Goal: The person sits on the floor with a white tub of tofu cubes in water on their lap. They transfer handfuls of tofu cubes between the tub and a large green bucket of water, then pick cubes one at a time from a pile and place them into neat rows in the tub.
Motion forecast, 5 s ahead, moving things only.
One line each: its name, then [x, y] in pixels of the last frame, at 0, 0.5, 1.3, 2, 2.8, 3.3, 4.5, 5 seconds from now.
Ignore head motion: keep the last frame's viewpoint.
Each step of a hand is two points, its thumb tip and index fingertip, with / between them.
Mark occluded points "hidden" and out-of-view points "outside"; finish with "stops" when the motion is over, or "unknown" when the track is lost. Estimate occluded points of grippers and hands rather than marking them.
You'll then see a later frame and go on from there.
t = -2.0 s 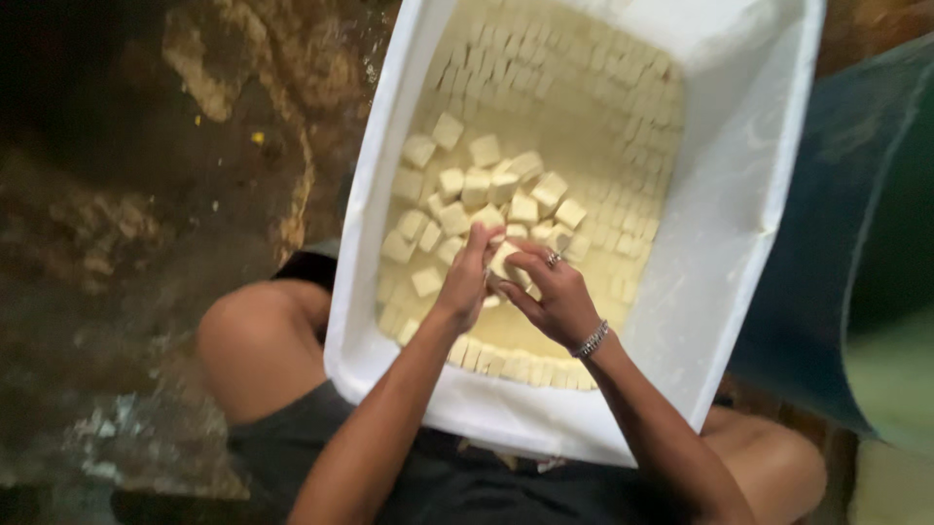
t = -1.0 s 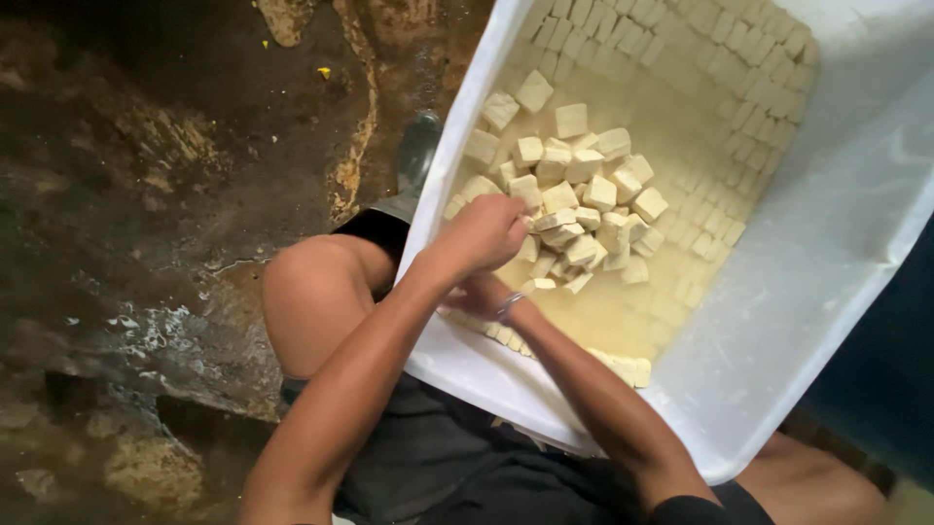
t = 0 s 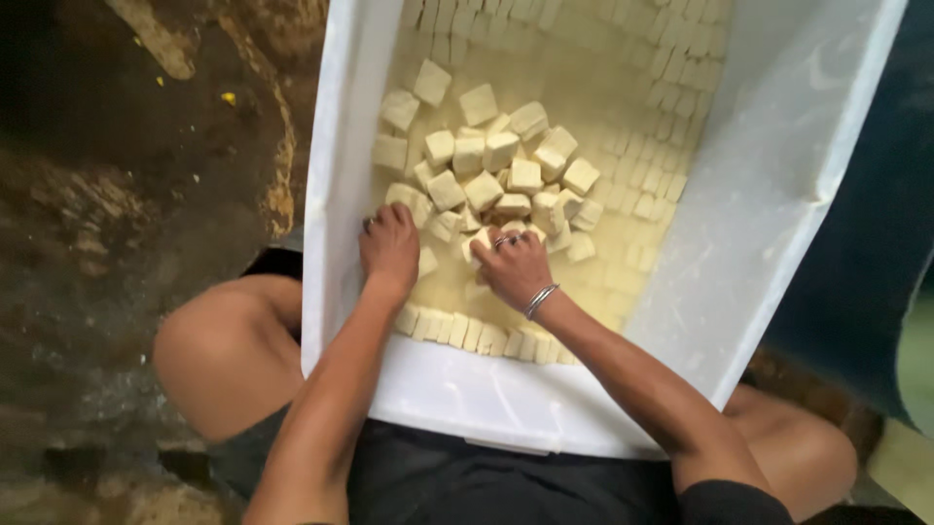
pair of tofu cubes: [407, 203] [408, 207] [435, 263] [470, 249] [583, 328] stops
small handful of tofu cubes: [486, 242] [496, 242] [573, 219] [572, 217] [604, 322] [599, 330] [617, 328] [617, 328]
tofu cube: [581, 176] [581, 176] [581, 176] [581, 176] [581, 176] [581, 176] [591, 168] [523, 108]
tofu cube: [555, 150] [555, 150] [555, 150] [555, 150] [555, 150] [555, 150] [555, 150] [522, 129]
tofu cube: hidden hidden [483, 282] [483, 282] [483, 282] [483, 282] hidden [494, 301]
left hand: [402, 229]/[391, 205] [412, 202]/[408, 188] [439, 277]/[440, 251] [481, 257]/[470, 230] [570, 333]/[576, 312] [577, 331]/[576, 313] [499, 263]/[494, 246] [485, 322]/[492, 313]
right hand: [482, 272]/[483, 250] [486, 252]/[496, 235] [551, 218]/[572, 199] [567, 241]/[576, 208] [585, 316]/[585, 307] [589, 318]/[583, 304] [575, 173]/[592, 153] [517, 139]/[523, 100]

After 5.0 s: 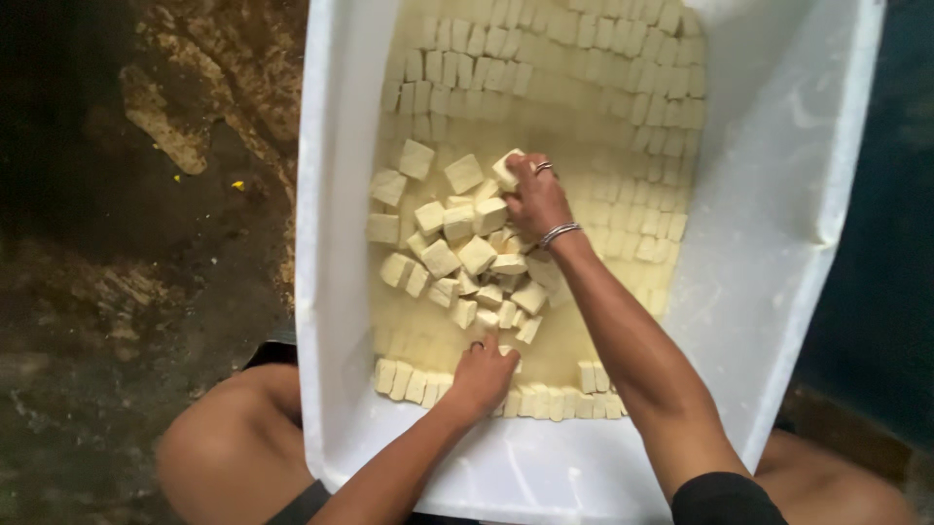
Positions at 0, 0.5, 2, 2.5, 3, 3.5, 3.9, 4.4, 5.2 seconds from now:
tofu cube: [509, 168] [541, 146] [533, 367] [537, 374] [537, 374] [537, 374] [537, 374] [537, 374] hidden
tofu cube: [511, 187] [532, 171] hidden [558, 376] [558, 376] [558, 376] [558, 376] [558, 376] hidden
pair of tofu cubes: [404, 274] [404, 274] [404, 274] [403, 268] [411, 277] [440, 292] [432, 283] [429, 283] [427, 317]
tofu cube: [490, 216] [490, 216] [490, 216] [504, 225] [488, 191] [436, 176] [461, 159] [401, 144] [457, 344]
tofu cube: [416, 159] [416, 159] [416, 159] [416, 159] [416, 159] [416, 159] [416, 159] [398, 151] [453, 345]
left hand: [501, 373]/[508, 362] [507, 365]/[513, 354] [503, 318]/[504, 312] [408, 280]/[407, 255] [416, 277]/[406, 266] [454, 309]/[436, 273] [451, 298]/[425, 281] [445, 294]/[422, 273] [435, 311]/[425, 288]
right hand: [510, 192]/[511, 156] [532, 173]/[540, 128] [532, 335]/[540, 314] [509, 245]/[519, 227] [486, 205]/[494, 177] [442, 188]/[446, 156] [461, 172]/[477, 134] [412, 183]/[383, 128] [471, 361]/[448, 325]

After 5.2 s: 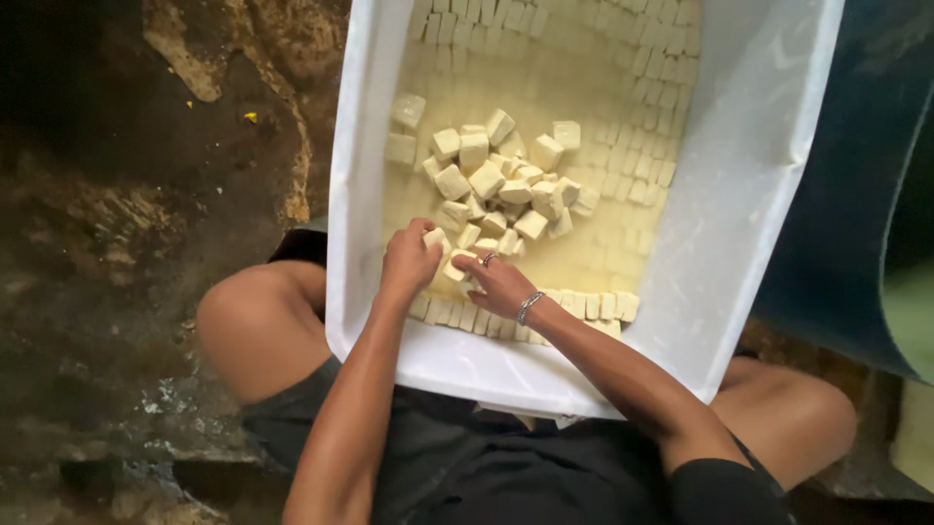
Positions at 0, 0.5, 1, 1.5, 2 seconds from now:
pair of tofu cubes: [435, 241] [446, 260] [445, 277] [457, 294] [443, 286]
tofu cube: [461, 267] [468, 280] [459, 281] [488, 299] [508, 293]
tofu cube: [455, 273] [461, 281] [467, 288] [473, 296] hidden
left hand: [439, 244]/[430, 223] [448, 263]/[445, 246] [444, 292]/[444, 269] [457, 287]/[453, 281] [503, 306]/[500, 283]
right hand: [469, 294]/[451, 257] [472, 296]/[457, 284] [452, 284]/[451, 266] [497, 290]/[494, 283] [515, 310]/[517, 286]

